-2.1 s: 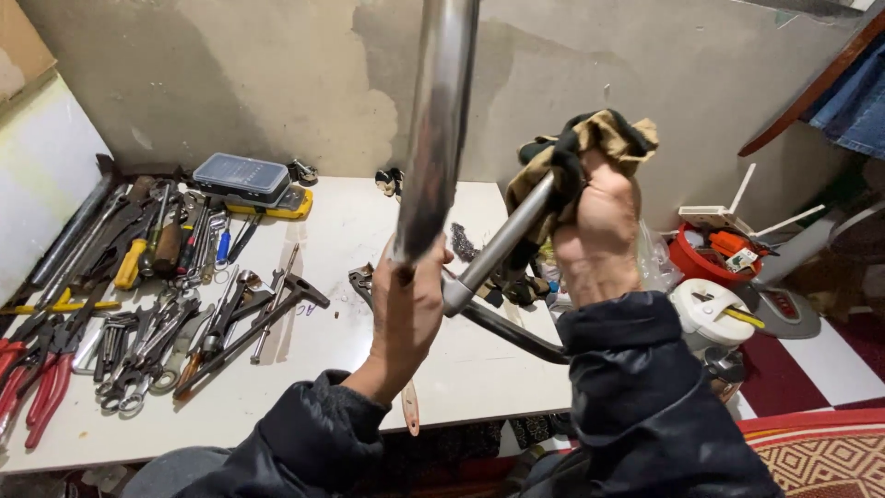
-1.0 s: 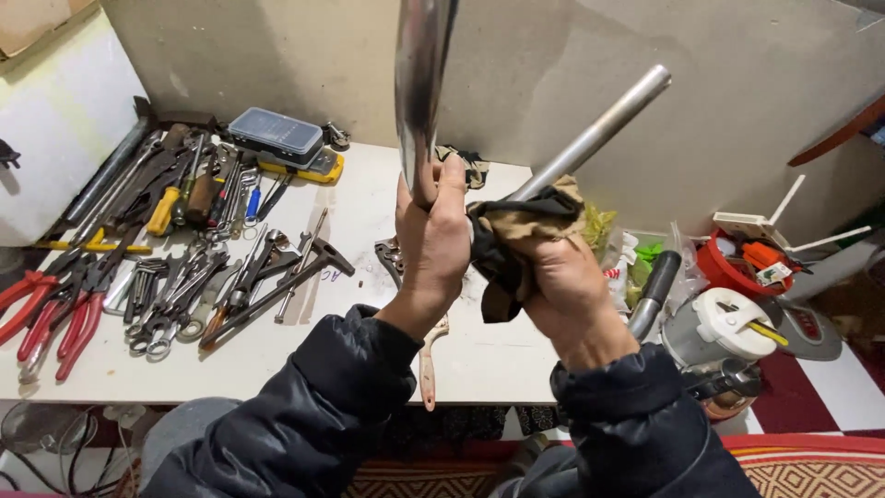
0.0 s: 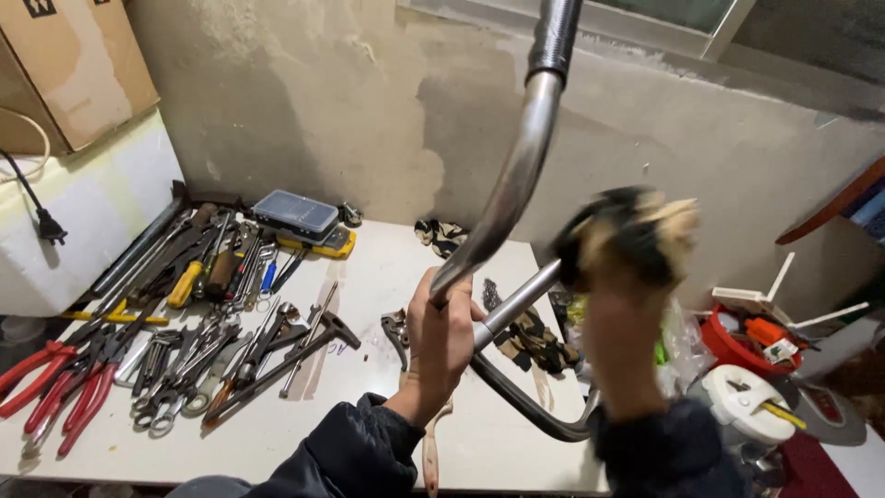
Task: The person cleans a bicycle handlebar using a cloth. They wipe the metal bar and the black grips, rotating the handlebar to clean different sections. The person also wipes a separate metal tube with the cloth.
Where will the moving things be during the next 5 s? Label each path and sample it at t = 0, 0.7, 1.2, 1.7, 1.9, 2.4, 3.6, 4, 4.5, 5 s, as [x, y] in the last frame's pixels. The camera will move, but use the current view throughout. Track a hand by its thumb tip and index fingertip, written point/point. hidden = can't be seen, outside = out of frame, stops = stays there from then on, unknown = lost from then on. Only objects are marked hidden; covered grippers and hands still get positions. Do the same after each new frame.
chrome bicycle handlebar with stem and black grips: [478, 333] [497, 336] [479, 258] [455, 302] [459, 307] [420, 290] [375, 321] [359, 319] [358, 333] [368, 328]
black and tan striped cloth: [625, 238] [587, 192] [460, 308] [525, 404] [473, 355] [529, 391] [583, 332] [613, 316] [582, 316] [617, 319]
left hand: [470, 268]/[476, 284] [480, 293]/[494, 283] [477, 257]/[477, 266] [439, 224]/[452, 247] [438, 238]/[448, 246] [395, 227]/[409, 231] [350, 247]/[368, 258] [336, 251]/[355, 257] [341, 258]/[356, 263] [343, 256]/[361, 259]
right hand: [590, 231]/[600, 215] [611, 153]/[566, 146] [454, 300]/[460, 282] [520, 406]/[539, 392] [483, 366]/[498, 367] [508, 380]/[521, 364] [564, 327]/[576, 310] [606, 301]/[613, 292] [582, 326]/[585, 311] [632, 301]/[618, 295]

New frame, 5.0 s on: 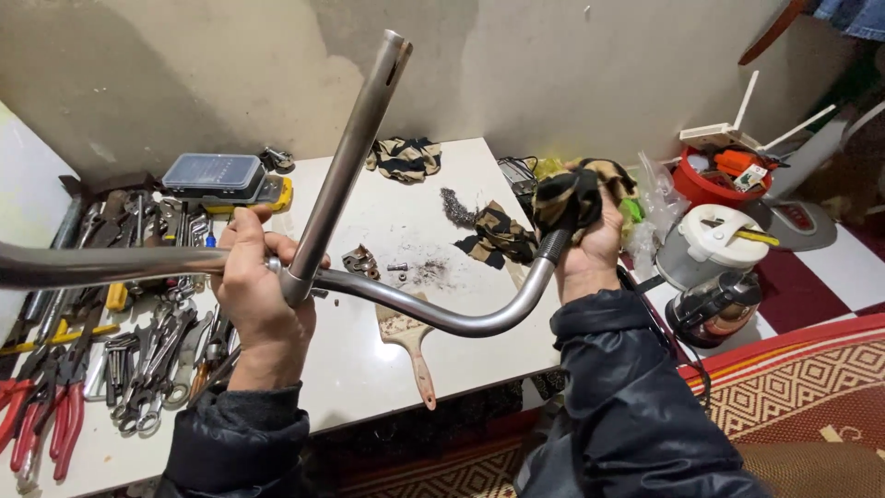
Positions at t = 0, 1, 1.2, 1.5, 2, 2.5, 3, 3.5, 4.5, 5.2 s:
chrome bicycle handlebar with stem and black grips: [296, 284] [319, 273] [328, 268] [336, 265] [319, 266] [304, 273] [299, 283] [293, 273] [270, 274] [282, 276]
black and tan striped cloth: [578, 196] [542, 267] [559, 263] [538, 253] [552, 233] [540, 220] [546, 238] [568, 259] [564, 230] [546, 196]
left hand: [232, 210]/[260, 208] [253, 206]/[281, 209] [256, 210]/[287, 213] [264, 215]/[297, 220] [248, 212]/[278, 216] [229, 202]/[252, 206] [232, 212]/[247, 206] [236, 206]/[249, 196] [217, 206]/[238, 194] [224, 200]/[238, 192]
right hand: [591, 171]/[575, 169] [547, 263]/[547, 253] [566, 247]/[555, 233] [535, 239]/[548, 220] [569, 211]/[548, 193] [535, 204]/[523, 193] [543, 213]/[530, 197] [565, 240]/[554, 213] [608, 201]/[593, 208] [537, 178]/[544, 168]

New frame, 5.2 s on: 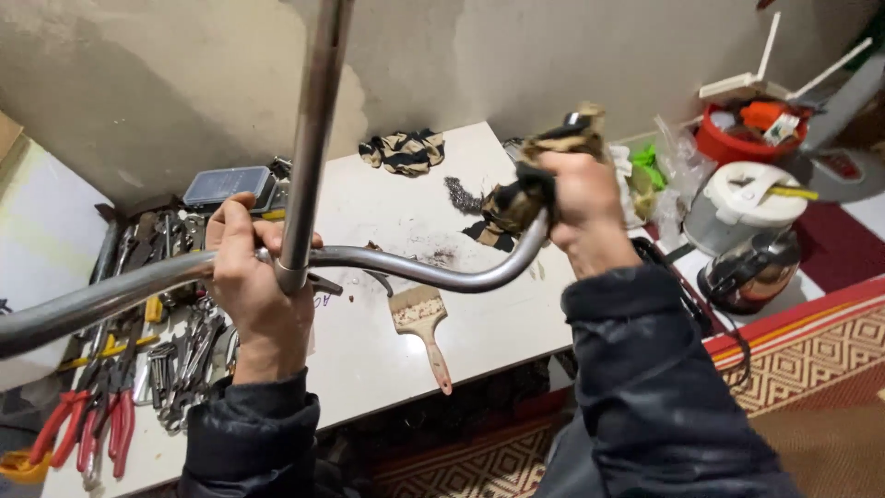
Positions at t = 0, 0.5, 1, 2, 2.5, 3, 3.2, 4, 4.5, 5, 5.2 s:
chrome bicycle handlebar with stem and black grips: [290, 271] [306, 267] [305, 247] [234, 277] [243, 279] [264, 271] [273, 268] [297, 276] stops
black and tan striped cloth: [546, 169] [585, 199] [531, 209] [548, 206] [568, 186] [546, 176] [526, 183] [509, 198] [507, 205] [517, 203] [497, 210]
left hand: [228, 204]/[241, 195] [266, 209]/[280, 203] [259, 165]/[265, 161] [183, 216]/[207, 208] [189, 219]/[211, 211] [215, 217]/[233, 211] [222, 212]/[236, 203] [259, 228]/[275, 222] [260, 229]/[274, 224] [258, 222]/[272, 218] [250, 225]/[267, 220]
right hand: [534, 151]/[542, 140] [583, 179]/[573, 154] [528, 195]/[527, 181] [541, 213]/[552, 183] [553, 149]/[574, 153] [602, 162]/[564, 149] [560, 161]/[539, 155] [518, 185]/[504, 168] [510, 183]/[506, 170] [506, 181]/[507, 188] [524, 171]/[495, 179]

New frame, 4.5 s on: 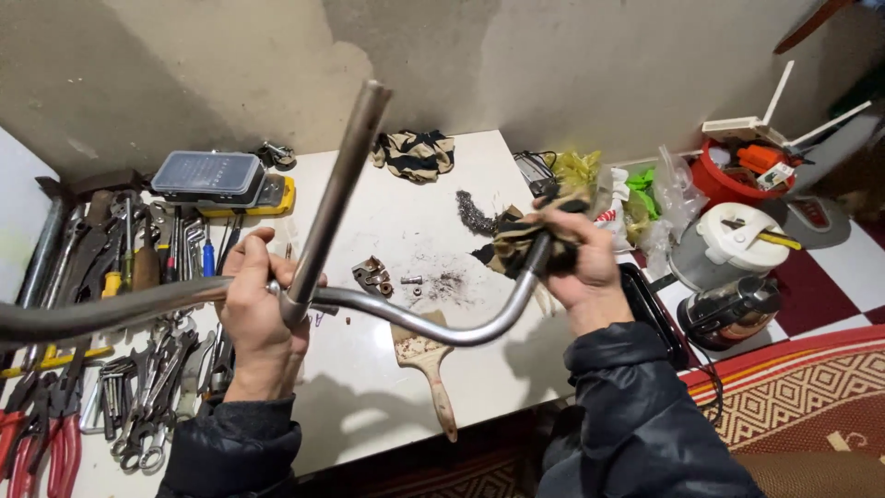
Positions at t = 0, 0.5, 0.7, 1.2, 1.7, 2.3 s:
black and tan striped cloth: [536, 238] [545, 234] [523, 240] [510, 258] [515, 246] [541, 249]
left hand: [246, 243]/[263, 236] [243, 234]/[259, 228] [234, 236]/[254, 230] [246, 238]/[263, 233] [234, 233]/[249, 222] [241, 244]/[266, 240]
right hand: [545, 215]/[538, 198] [536, 209]/[534, 216] [559, 202]/[523, 206] [501, 244]/[494, 246] [541, 215]/[511, 218] [599, 213]/[520, 200]

